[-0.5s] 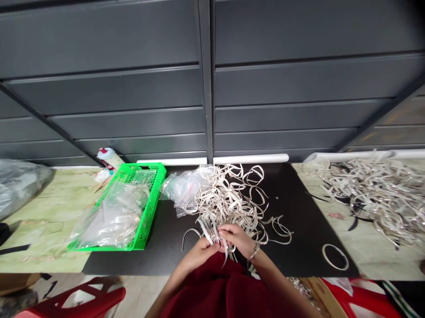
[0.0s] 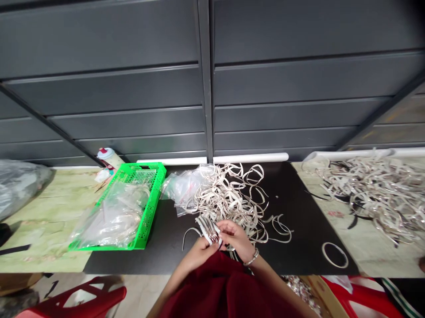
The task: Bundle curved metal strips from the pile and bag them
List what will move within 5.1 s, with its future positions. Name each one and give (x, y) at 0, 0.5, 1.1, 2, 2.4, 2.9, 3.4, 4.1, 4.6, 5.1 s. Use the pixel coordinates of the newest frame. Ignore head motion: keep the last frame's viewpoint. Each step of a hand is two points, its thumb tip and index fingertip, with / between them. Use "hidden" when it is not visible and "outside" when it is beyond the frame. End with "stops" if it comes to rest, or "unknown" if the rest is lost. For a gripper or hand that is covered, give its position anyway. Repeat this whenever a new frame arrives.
bundle of curved metal strips: (210, 231) (209, 228) (211, 230) (222, 237) (237, 216) (232, 211) (234, 203) (232, 212) (238, 218) (235, 226)
small clear zip bag: hidden hidden hidden hidden hidden (181, 190) (178, 190) (217, 215) (222, 221) (222, 239)
left hand: (222, 244)/(227, 247) (221, 245)/(228, 241) (222, 250)/(227, 247) (224, 263)/(231, 256) (195, 212)/(198, 215) (184, 195)/(182, 193) (183, 190)/(182, 191) (211, 222)/(210, 232) (217, 232)/(215, 243) (227, 232)/(219, 237)
right hand: (218, 234)/(217, 227) (217, 243)/(212, 228) (219, 244)/(215, 250) (214, 257)/(203, 251) (225, 220)/(223, 234) (226, 217)/(218, 216) (225, 203)/(223, 208) (223, 213)/(223, 218) (228, 220)/(230, 229) (217, 239)/(220, 238)

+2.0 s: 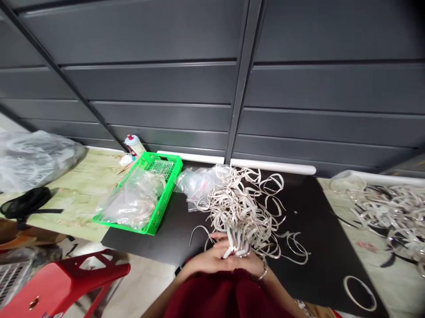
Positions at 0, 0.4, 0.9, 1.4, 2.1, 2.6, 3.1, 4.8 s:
bundle of curved metal strips: (238, 242) (257, 224) (251, 218) (253, 209) (249, 218) (255, 226) (251, 233) hidden
small clear zip bag: hidden hidden (194, 184) (193, 184) (233, 218) (238, 225) (236, 243) (237, 233)
left hand: (237, 270)/(244, 264) (208, 210)/(210, 213) (197, 190)/(195, 188) (197, 185)/(196, 186) (226, 224)/(223, 233) (232, 236)/(227, 246) (242, 237)/(233, 241) (233, 227)/(242, 222)
right hand: (230, 262)/(217, 252) (243, 226)/(240, 239) (243, 223)/(234, 219) (243, 208)/(240, 212) (240, 217)/(238, 223) (244, 226)/(245, 235) (232, 243)/(234, 242) unknown

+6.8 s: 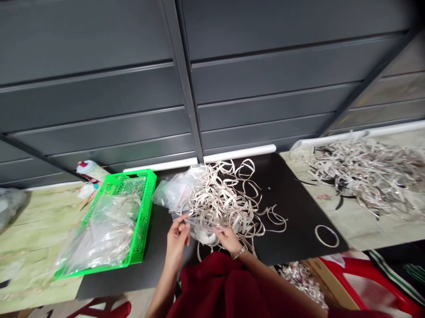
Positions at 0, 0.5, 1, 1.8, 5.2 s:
bundle of curved metal strips: (206, 235) (212, 229) (216, 233) (218, 233) hidden
small clear zip bag: (203, 231) (211, 224) (216, 232) (218, 232) hidden
left hand: (188, 224)/(187, 217) (199, 221)/(200, 221) (204, 230)/(207, 238) (217, 223)/(220, 228) unknown
right hand: (212, 229)/(208, 233) (223, 221)/(219, 223) (228, 230)/(226, 235) (224, 228)/(223, 235) (225, 250)/(218, 243)

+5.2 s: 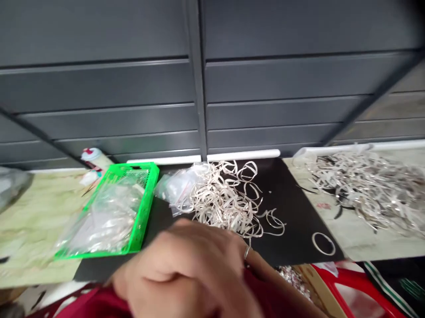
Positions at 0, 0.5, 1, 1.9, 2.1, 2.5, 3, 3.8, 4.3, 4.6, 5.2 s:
bundle of curved metal strips: hidden hidden hidden (226, 221) (226, 222) (222, 218) (221, 218) (225, 222) (223, 221) (226, 221) (235, 218)
right hand: (224, 247)/(217, 240) (234, 227)/(228, 225) (233, 224)/(228, 221) (228, 212)/(223, 213) (224, 220)/(219, 221) (224, 225)/(220, 228) (230, 223)/(230, 229) (225, 224)/(223, 233) (222, 227)/(217, 234) (223, 227)/(213, 229) (227, 226)/(220, 230)

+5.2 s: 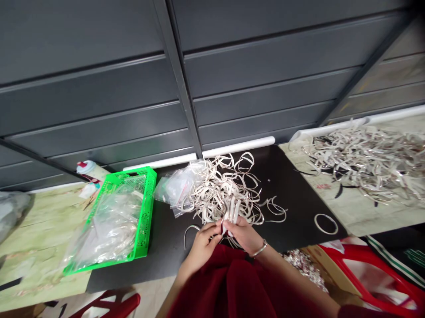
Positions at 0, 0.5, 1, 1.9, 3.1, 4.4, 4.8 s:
bundle of curved metal strips: (231, 213) (223, 218) (218, 214) (200, 216) (201, 220) (177, 240) (177, 240)
left hand: (221, 236)/(225, 231) (216, 225)/(225, 223) (217, 223)/(224, 222) (203, 223)/(207, 221) (206, 224)/(208, 219) (183, 240)/(189, 236) (182, 240)/(187, 236)
right hand: (223, 222)/(217, 226) (216, 232)/(213, 240) (215, 233)/(216, 232) (223, 212)/(222, 211) (212, 241)/(208, 237) unknown

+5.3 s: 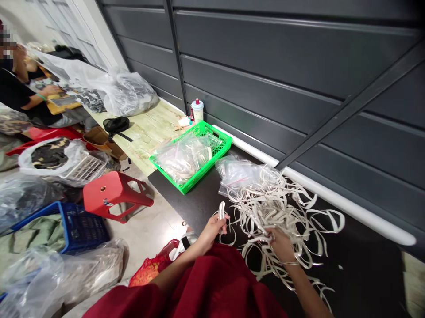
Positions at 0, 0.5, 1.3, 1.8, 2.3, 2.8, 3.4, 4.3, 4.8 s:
bundle of curved metal strips: (222, 212) (223, 211) (226, 209) (232, 209) (244, 219) (246, 215) (241, 214) (272, 231) (275, 235)
left hand: (228, 218)/(229, 218) (229, 217)/(231, 216) (232, 215)/(233, 215) (237, 216)/(238, 216) (245, 215)/(252, 220) (253, 228)/(255, 224) (258, 240)/(260, 241) (266, 246)/(264, 251) (265, 241)/(264, 252)
right hand: (272, 238)/(264, 232) (299, 224)/(304, 222) (278, 229)/(275, 224) (253, 232)/(250, 233) (244, 239)/(240, 245) (245, 241)/(241, 238) (254, 233)/(261, 239) (265, 235)/(257, 230) (272, 230)/(260, 222)

